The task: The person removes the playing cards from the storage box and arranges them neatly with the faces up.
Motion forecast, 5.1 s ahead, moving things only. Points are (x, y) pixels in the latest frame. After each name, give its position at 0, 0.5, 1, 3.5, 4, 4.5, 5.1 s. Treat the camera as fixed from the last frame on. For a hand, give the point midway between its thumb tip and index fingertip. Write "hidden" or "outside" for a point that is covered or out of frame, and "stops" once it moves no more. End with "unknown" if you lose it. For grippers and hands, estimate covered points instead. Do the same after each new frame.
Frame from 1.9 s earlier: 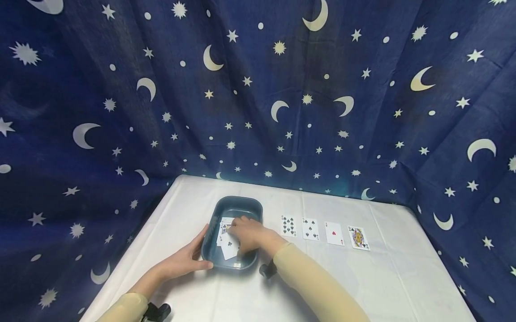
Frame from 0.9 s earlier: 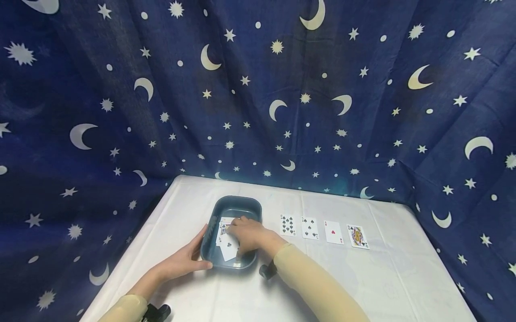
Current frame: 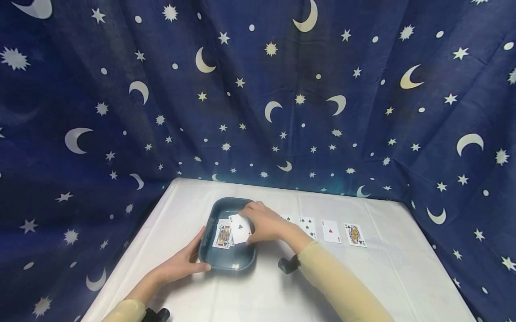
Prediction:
ace of clubs card: (240, 227) (309, 211) (364, 226) hidden (378, 239) stops
right hand: (244, 230) (313, 213) (371, 229) unknown

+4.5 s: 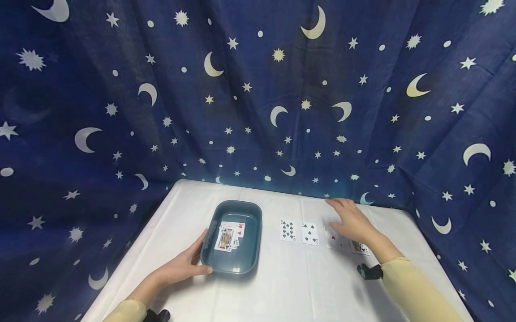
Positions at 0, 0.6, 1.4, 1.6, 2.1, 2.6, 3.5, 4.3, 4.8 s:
king of spades card: (226, 239) (226, 239) (224, 237) (224, 237) (224, 237) (224, 238) (259, 210) (290, 251) (289, 260)
right hand: (330, 212) (250, 226) (230, 242) (230, 242) (229, 241) (229, 239) (265, 214) (296, 254) (295, 264)

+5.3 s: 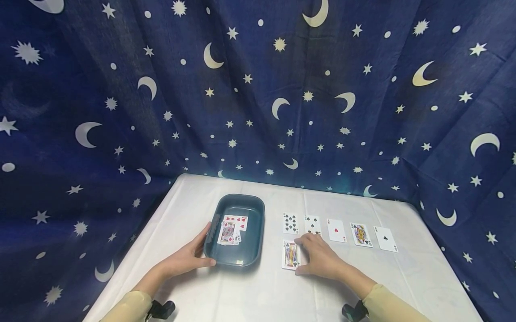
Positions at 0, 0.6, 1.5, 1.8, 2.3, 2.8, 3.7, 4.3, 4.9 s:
right hand: (297, 258) (297, 259) (296, 258) (295, 246) (263, 224) (235, 228) (232, 235) stops

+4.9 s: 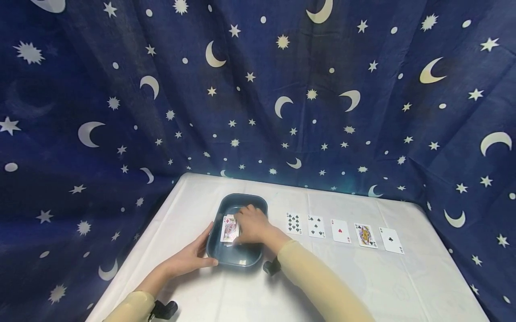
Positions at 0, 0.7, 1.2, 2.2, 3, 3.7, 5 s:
jack of diamonds card: (230, 231) (273, 213) (309, 236) (320, 259) stops
right hand: (235, 231) (278, 214) (315, 237) (326, 261) (326, 262) (326, 262) (309, 234)

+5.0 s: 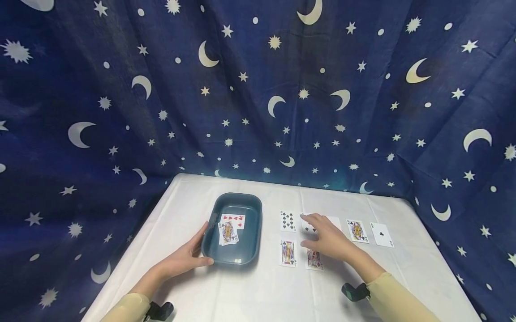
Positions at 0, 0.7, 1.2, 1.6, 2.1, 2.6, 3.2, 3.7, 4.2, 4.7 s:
right hand: (302, 231) (245, 221) (232, 232) (230, 235) (231, 235) (232, 236) (232, 235) (231, 233) (232, 234) (231, 240)

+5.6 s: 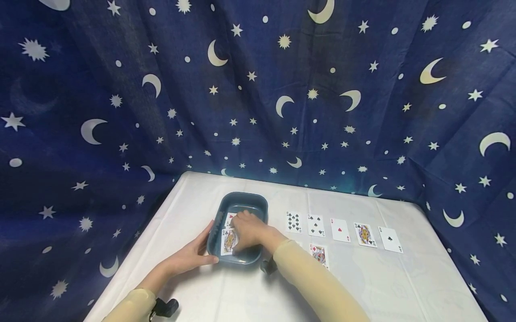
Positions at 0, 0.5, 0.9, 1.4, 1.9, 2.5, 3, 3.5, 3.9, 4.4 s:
queen of clubs card: (230, 241) (228, 245) (228, 247) (234, 248) (234, 243) (233, 245) (232, 246) (228, 246) (236, 234) (290, 217)
right hand: (234, 242) (234, 248) (233, 249) (238, 249) (240, 244) (237, 245) (235, 246) (232, 248) (241, 234) (296, 218)

